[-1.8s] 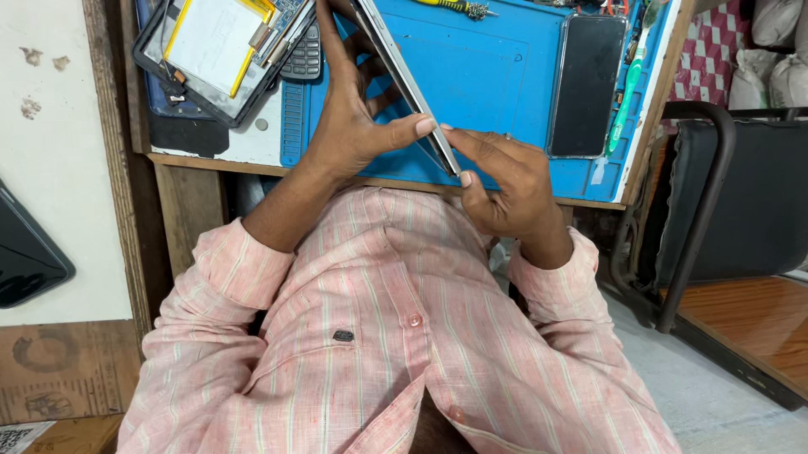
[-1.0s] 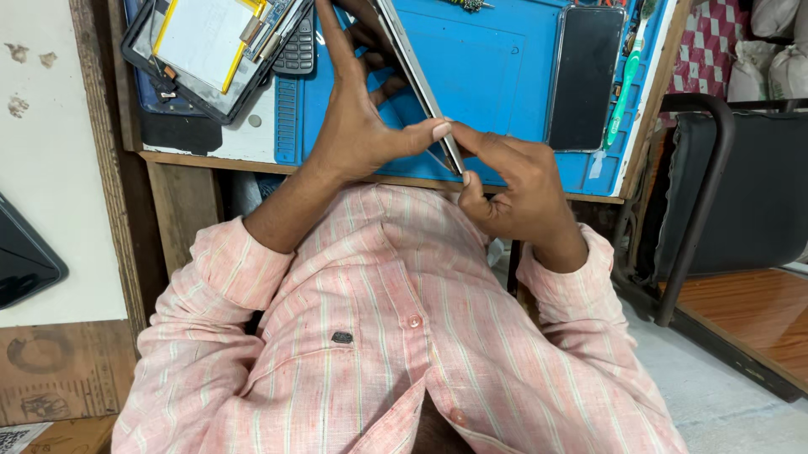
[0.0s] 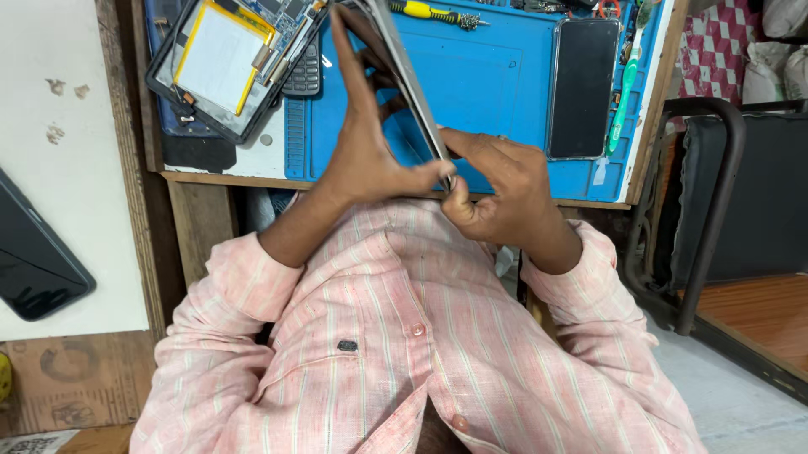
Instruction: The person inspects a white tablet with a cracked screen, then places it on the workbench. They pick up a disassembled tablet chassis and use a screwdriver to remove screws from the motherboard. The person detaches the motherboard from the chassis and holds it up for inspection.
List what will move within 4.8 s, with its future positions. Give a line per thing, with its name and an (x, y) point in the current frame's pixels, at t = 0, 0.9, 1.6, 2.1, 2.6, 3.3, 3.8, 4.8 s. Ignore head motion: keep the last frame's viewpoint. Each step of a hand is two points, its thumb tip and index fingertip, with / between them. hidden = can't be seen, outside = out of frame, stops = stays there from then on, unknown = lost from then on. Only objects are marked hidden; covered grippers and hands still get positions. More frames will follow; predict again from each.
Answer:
white tablet with cracked screen: (399, 83) (378, 89) (367, 85) (364, 81) (356, 77) (380, 92) (410, 67) (450, 88)
left hand: (448, 162)/(326, 30) (418, 144)/(335, 27) (385, 110)/(326, 30) (361, 91)/(381, 60) (379, 116)/(368, 56) (414, 145)/(343, 20) (448, 159)/outside (435, 180)/(404, 9)
right hand: (461, 177)/(443, 132) (436, 183)/(440, 139) (450, 169)/(445, 143) (448, 163)/(445, 144) (431, 164)/(443, 134) (440, 177)/(441, 150) (451, 175)/(454, 140) (513, 118)/(530, 58)

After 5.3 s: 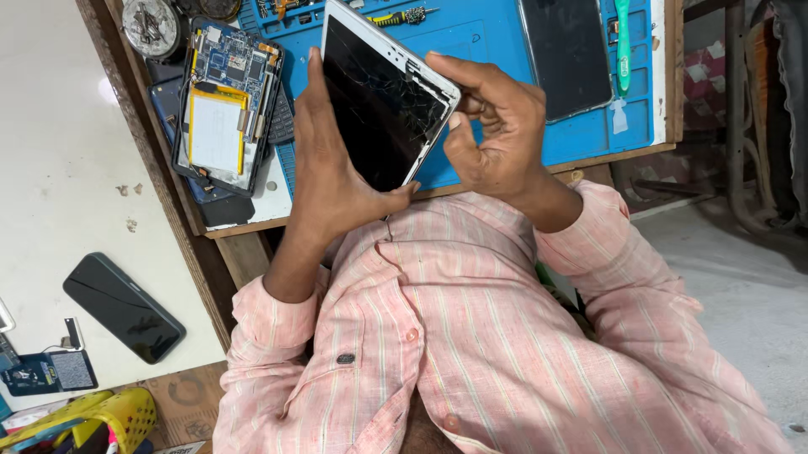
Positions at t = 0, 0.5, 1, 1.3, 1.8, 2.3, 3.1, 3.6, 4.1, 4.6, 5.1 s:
white tablet with cracked screen: (379, 105) (388, 97) (388, 100) (387, 94) (407, 134) (408, 137) (400, 138) (391, 125) (386, 102) (354, 88) (313, 81)
left hand: (411, 180)/(306, 51) (411, 180)/(316, 42) (405, 170)/(334, 42) (399, 178)/(342, 47) (414, 205)/(396, 85) (415, 211)/(404, 98) (394, 213)/(395, 90) (403, 197)/(376, 71) (414, 172)/(331, 44) (400, 138)/(276, 42) (382, 133)/(242, 64)
right hand: (457, 107)/(439, 55) (463, 91)/(451, 38) (465, 79)/(451, 32) (478, 70)/(451, 46) (468, 103)/(437, 52) (475, 99)/(441, 54) (458, 102)/(434, 53) (460, 69)/(430, 53) (455, 79)/(436, 85) (410, 139)/(396, 107) (379, 150)/(385, 131)

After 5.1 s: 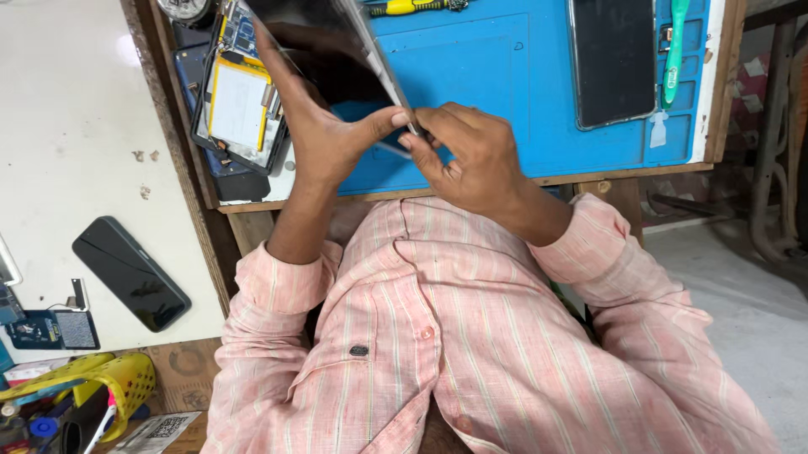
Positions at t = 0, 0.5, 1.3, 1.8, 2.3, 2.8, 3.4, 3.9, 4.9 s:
white tablet with cracked screen: (338, 57) (312, 69) (393, 39) (370, 74) (364, 97) (386, 82) (377, 89) (376, 88) (353, 82)
left hand: (405, 119)/(263, 32) (377, 132)/(256, 41) (356, 98)/(345, 76) (270, 58)/(281, 98) (275, 75)/(271, 93) (280, 77)/(293, 104) (384, 126)/(376, 90) (384, 128)/(376, 103) (367, 121)/(347, 85)
right hand: (402, 137)/(410, 117) (396, 159)/(412, 126) (464, 118)/(458, 96) (456, 129)/(446, 105) (459, 129)/(450, 107) (512, 90)/(497, 70) (494, 92)/(481, 99) (479, 103)/(475, 104) (467, 118)/(464, 101)

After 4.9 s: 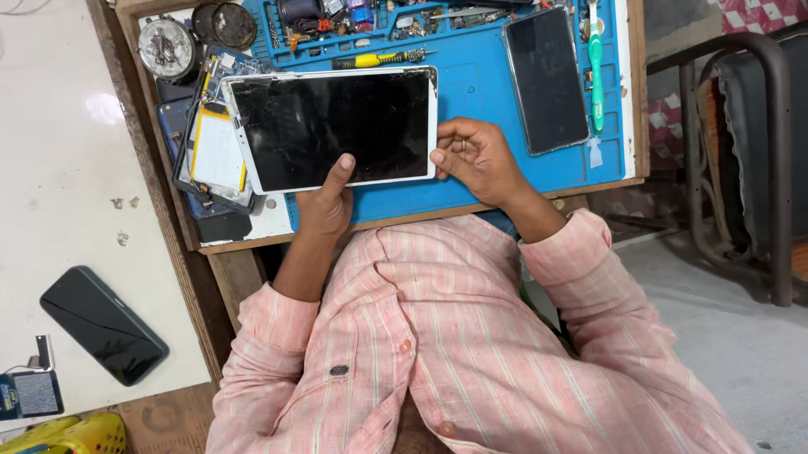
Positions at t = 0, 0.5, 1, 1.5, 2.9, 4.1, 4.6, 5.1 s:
white tablet with cracked screen: (335, 129) (334, 125) (336, 124) (336, 122) (363, 166) (383, 163) (387, 155) (393, 157)
left hand: (348, 161)/(328, 132) (347, 156)/(331, 132) (346, 154)/(331, 130) (345, 148)/(333, 130) (389, 183)/(382, 154) (326, 142)/(334, 151) (316, 171)/(309, 148) unknown
right hand: (434, 155)/(431, 141) (429, 170)/(425, 138) (429, 169)/(423, 138) (439, 160)/(422, 131) (396, 174)/(406, 150) (407, 170)/(393, 111) (417, 205)/(392, 129) (429, 197)/(400, 127)

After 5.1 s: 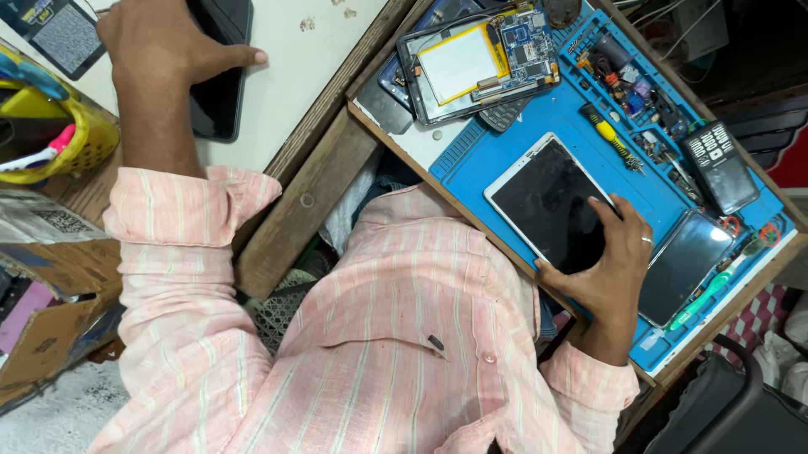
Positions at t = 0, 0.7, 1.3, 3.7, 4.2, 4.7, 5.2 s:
white tablet with cracked screen: (558, 209) (566, 206) (572, 192) (590, 182) (596, 187) (597, 189) (610, 194)
smartphone in dark green case: (194, 30) outside (198, 19) hidden hidden (237, 87) (237, 87)
right hand: (542, 261)/(595, 202) (544, 257)/(594, 198) (545, 243)/(600, 189) (557, 238)/(616, 184) (558, 239)/(616, 185) (559, 238)/(619, 185) (563, 240)/(627, 187)

